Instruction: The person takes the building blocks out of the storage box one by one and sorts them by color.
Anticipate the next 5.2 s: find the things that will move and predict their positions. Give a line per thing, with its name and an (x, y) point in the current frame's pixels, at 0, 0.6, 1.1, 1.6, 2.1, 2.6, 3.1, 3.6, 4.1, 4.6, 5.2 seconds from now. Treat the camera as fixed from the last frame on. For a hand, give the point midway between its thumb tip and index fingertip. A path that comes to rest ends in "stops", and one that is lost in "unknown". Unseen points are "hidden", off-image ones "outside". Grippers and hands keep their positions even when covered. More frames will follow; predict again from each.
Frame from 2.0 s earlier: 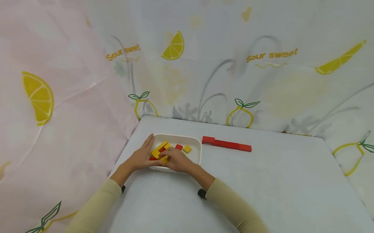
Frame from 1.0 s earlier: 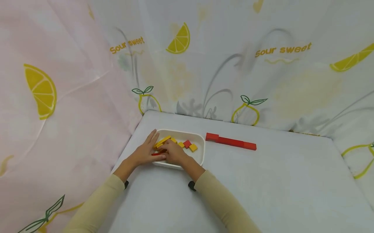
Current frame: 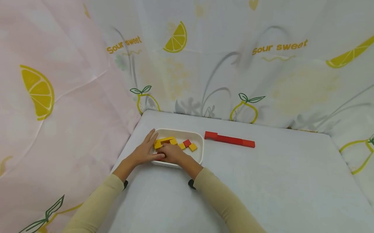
red rectangular block: (159, 150) (160, 147) (161, 149) (161, 151) (160, 152) (166, 147) (193, 141) (226, 141) (258, 143) (266, 148) (263, 149)
right hand: (154, 158) (155, 148) (155, 150) (155, 153) (156, 154) (161, 150) (187, 142) (221, 142) (253, 146) (261, 150) (258, 151)

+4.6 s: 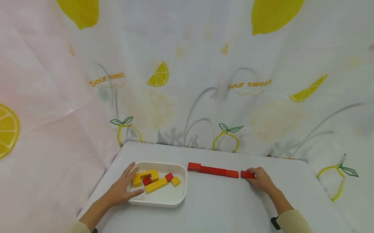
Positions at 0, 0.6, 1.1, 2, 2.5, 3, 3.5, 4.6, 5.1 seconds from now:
right hand: (244, 177) (242, 178) (241, 177) (239, 169) (200, 169) (148, 181) (140, 183) (140, 183) (138, 180)

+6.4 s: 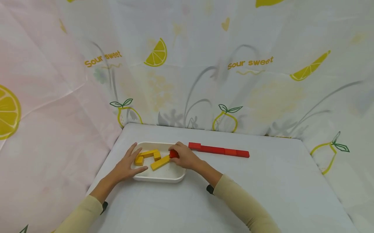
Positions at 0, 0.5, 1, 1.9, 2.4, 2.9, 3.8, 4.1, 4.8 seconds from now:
small red cube: (174, 154) (192, 149) (222, 150) (253, 153) (254, 154) stops
right hand: (165, 156) (184, 150) (215, 151) (248, 155) stops

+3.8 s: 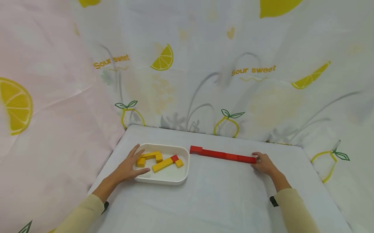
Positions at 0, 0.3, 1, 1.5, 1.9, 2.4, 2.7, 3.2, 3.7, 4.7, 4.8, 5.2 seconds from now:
small red cube: (175, 158) (175, 158) (175, 158) (175, 158) (172, 159) (168, 161) (166, 162) (164, 161) (161, 160) (166, 161) (169, 162) (194, 158)

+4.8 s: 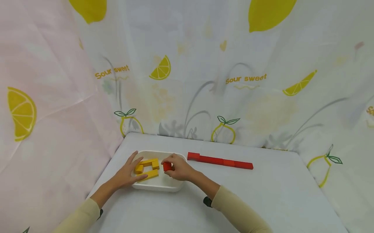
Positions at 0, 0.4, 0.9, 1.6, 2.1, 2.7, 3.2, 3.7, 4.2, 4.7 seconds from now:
small red cube: (167, 166) (191, 163) (217, 161) (248, 157) (257, 162) (256, 165) stops
right hand: (160, 170) (184, 165) (210, 163) (242, 159) (252, 163) (253, 167) (254, 165) (245, 151) (206, 156) (175, 168)

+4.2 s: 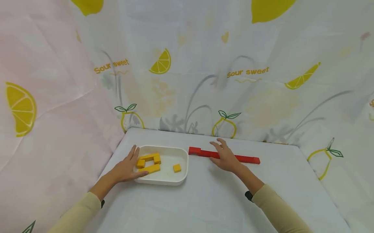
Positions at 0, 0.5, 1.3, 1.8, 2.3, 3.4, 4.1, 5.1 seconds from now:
long yellow block: (150, 169) (150, 169) (149, 170) (149, 170) (152, 172) (153, 173) (161, 164) (203, 162)
right hand: (207, 151) (176, 164) (150, 173) (150, 173) (149, 175) (150, 175) (161, 167) (200, 166)

